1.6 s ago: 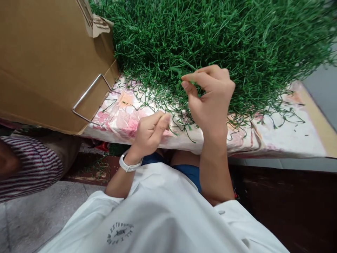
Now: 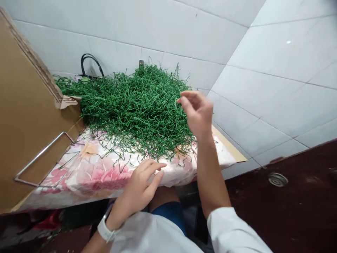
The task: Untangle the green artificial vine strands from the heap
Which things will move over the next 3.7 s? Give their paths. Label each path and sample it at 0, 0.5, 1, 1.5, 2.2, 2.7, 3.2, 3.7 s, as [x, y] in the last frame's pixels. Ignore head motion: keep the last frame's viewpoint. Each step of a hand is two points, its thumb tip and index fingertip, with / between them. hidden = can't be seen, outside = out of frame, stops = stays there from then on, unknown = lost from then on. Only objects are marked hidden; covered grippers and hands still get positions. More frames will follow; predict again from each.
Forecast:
left hand: [162, 170]/[167, 165] [171, 146]/[168, 150] [179, 156]/[176, 158] [171, 152]/[158, 162] unknown
right hand: [180, 99]/[180, 95] [138, 199]/[131, 186] [144, 181]/[137, 166] [131, 175]/[124, 154] [130, 174]/[122, 163] [133, 173]/[136, 177] stops

